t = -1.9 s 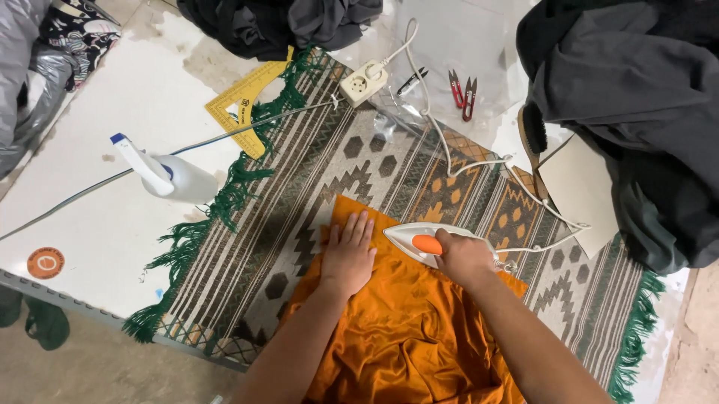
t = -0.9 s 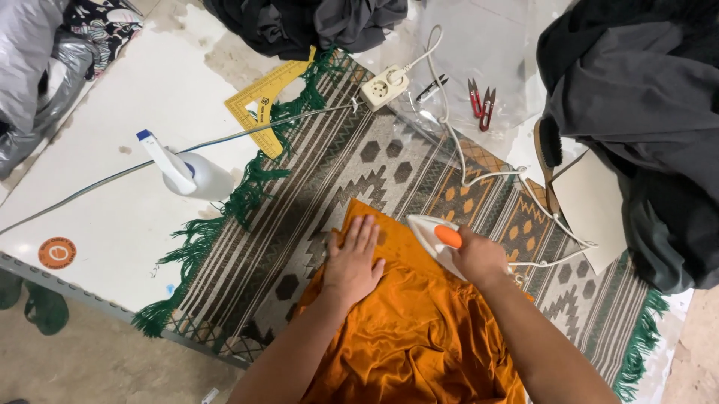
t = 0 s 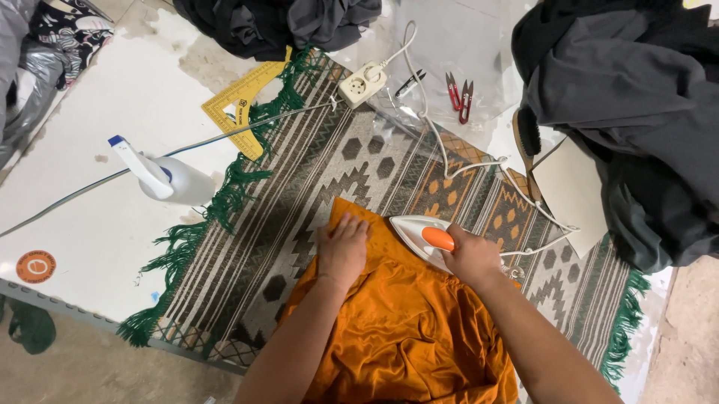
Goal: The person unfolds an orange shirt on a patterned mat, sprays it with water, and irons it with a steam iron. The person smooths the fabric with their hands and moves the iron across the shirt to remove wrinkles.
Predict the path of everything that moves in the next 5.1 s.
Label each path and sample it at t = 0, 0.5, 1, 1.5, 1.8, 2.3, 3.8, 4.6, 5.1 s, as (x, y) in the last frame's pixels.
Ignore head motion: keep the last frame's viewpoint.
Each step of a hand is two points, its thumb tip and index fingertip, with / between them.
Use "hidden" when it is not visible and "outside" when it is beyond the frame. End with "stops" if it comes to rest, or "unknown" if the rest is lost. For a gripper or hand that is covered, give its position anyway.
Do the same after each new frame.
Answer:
white iron with orange handle: (438, 244) (390, 228) (398, 218) (397, 221) (396, 222) (401, 222) (398, 225) (407, 222) (428, 266)
orange satin shirt: (400, 320) (394, 313) (388, 315) (386, 318) (385, 319) (385, 318) (391, 320) (393, 312) (410, 343)
left hand: (366, 238)/(364, 220) (353, 250)/(324, 210) (332, 290)/(313, 265) (328, 298)/(311, 270) (327, 299)/(310, 271) (327, 299)/(311, 271) (328, 301)/(309, 273) (324, 288)/(304, 270) (290, 248)/(312, 227)
right hand: (444, 253)/(452, 242) (399, 239)/(402, 225) (398, 227)/(413, 215) (402, 234)/(407, 211) (400, 232)/(408, 215) (402, 231)/(402, 201) (406, 240)/(403, 203) (412, 237)/(419, 232) (428, 280)/(439, 270)

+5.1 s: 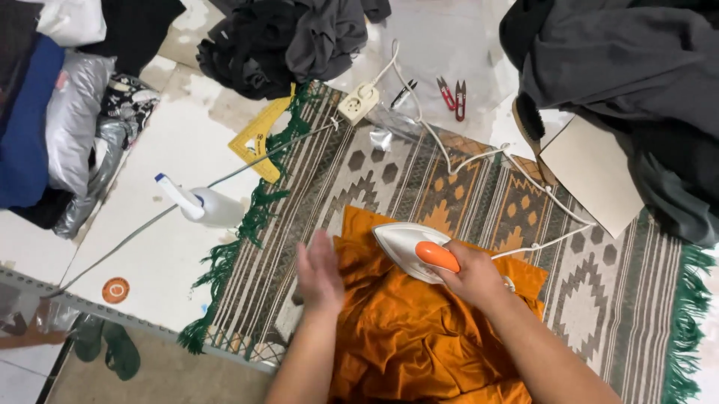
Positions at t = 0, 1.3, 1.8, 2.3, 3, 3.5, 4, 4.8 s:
white iron with orange handle: (431, 255) (431, 260) (429, 267) stops
left hand: (299, 248)/(319, 230) (356, 249)/(378, 243) (367, 253)/(398, 249) (376, 256)/(409, 253) (369, 252)/(392, 255) (373, 245)/(402, 244) stops
right hand: (432, 268)/(443, 257) (427, 272)/(444, 249) (428, 278)/(440, 254) (429, 284)/(438, 257) (426, 282)/(436, 259) (425, 280)/(437, 258) (429, 285)/(439, 258) (430, 285)/(439, 260)

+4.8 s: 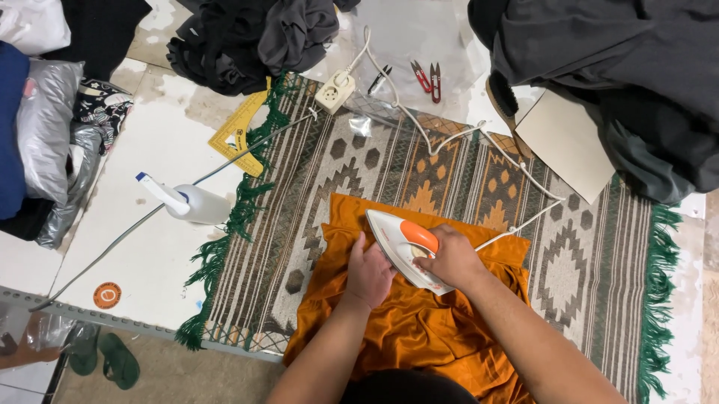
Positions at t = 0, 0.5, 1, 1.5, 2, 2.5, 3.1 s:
left hand: (362, 233)/(389, 231) (347, 231)/(379, 226) (356, 233)/(385, 228) (349, 234)/(375, 229) (354, 232)/(383, 227) (345, 235)/(374, 230) (352, 233)/(381, 228)

